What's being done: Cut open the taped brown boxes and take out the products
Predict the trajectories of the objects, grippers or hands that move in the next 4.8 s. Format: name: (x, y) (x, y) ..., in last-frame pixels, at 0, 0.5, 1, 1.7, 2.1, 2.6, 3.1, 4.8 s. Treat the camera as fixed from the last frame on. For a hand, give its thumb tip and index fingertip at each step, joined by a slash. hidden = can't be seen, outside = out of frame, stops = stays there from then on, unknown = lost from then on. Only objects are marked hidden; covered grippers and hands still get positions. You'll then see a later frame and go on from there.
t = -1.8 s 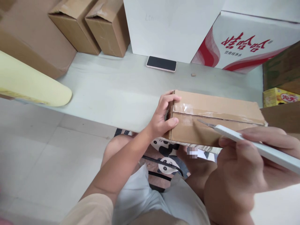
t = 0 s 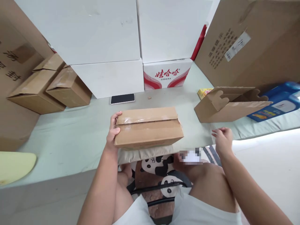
brown cardboard box with green print: (148, 127) (147, 127) (148, 130) (149, 129) (150, 128) (154, 128) (161, 133) (145, 139)
open brown box with tabbed flaps: (227, 105) (221, 94) (217, 86) (201, 67) (201, 69) stops
light blue product box: hidden hidden hidden hidden hidden hidden (162, 134) (141, 143)
left hand: (120, 129)/(120, 114) (119, 127)/(119, 114) (117, 126)/(117, 115) (119, 128)/(119, 116) (121, 131)/(122, 118) (119, 129)/(118, 121) (125, 133)/(124, 147) (129, 163)/(133, 143)
right hand: (215, 128)/(220, 129) (221, 100)/(221, 103) (208, 99)/(211, 95) (191, 80)/(190, 83) (187, 99)/(184, 100) (186, 126)/(181, 124) (207, 128)/(190, 142) (176, 151)/(163, 143)

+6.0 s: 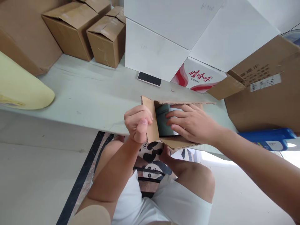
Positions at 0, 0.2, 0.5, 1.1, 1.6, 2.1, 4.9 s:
brown cardboard box with green print: (173, 124) (174, 120) (172, 115) (165, 113) (173, 111) (175, 110) (171, 97)
light blue product box: (165, 120) (170, 117) (169, 114) (166, 111) (179, 112) (176, 111) (227, 54)
left hand: (148, 117)/(150, 127) (145, 113)/(149, 125) (138, 110)/(145, 123) (134, 105)/(141, 119) (132, 103)/(142, 118) (134, 101)/(141, 116) outside/(221, 36)
right hand: (171, 126)/(168, 126) (185, 123)/(175, 123) (208, 116)/(203, 123) (184, 116)/(176, 118) (196, 115)/(190, 106) (190, 122)/(173, 98) (288, 29)/(231, 51)

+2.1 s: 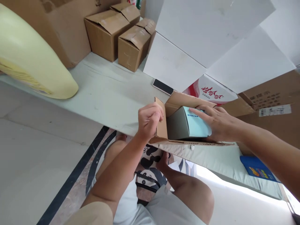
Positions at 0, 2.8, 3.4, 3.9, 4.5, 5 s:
brown cardboard box with green print: (187, 122) (183, 108) stops
light blue product box: (188, 123) (251, 82) (238, 143) (231, 130) (229, 116) (238, 116)
left hand: (160, 110)/(161, 124) (291, 31)/(248, 65) (158, 125)/(153, 119) (152, 127)/(152, 120) stops
right hand: (200, 136)/(187, 110) outside/(253, 79) (260, 157)/(243, 148) (220, 138)/(230, 132) (219, 124)/(228, 118) (227, 112)/(220, 110)

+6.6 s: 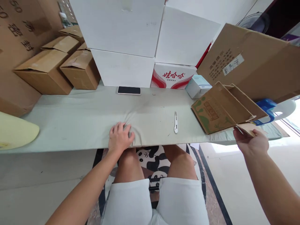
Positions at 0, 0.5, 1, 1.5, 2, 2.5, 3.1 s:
brown cardboard box with green print: (224, 109) (216, 93) (195, 87) stops
small taped brown box: (81, 70) (81, 70) (81, 70) (81, 70) (86, 72) (86, 75) (91, 100)
left hand: (131, 132)/(130, 127) (130, 132)/(129, 127) (129, 132)/(129, 127) (131, 136)/(130, 129) (89, 79)/(75, 70) (91, 79)/(76, 71) (88, 116)/(71, 103)
right hand: (249, 128)/(250, 127) (231, 102)/(227, 101) unknown

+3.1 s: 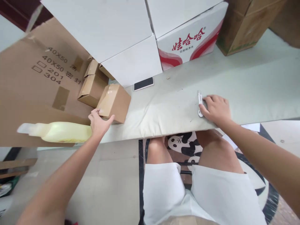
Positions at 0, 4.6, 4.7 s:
white utility knife: (200, 104) (255, 93) (249, 96)
small taped brown box: (114, 103) (174, 106) (174, 106)
left hand: (113, 117)/(100, 111) (158, 115)/(153, 105) (158, 115)/(153, 105)
right hand: (200, 104)/(201, 101) (237, 89)/(243, 88) unknown

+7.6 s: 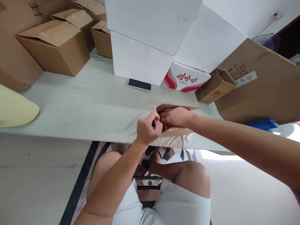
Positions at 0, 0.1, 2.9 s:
small taped brown box: (174, 122) (174, 122) (185, 104)
left hand: (156, 122)/(157, 124) (155, 119)/(156, 121) (168, 114)/(167, 109)

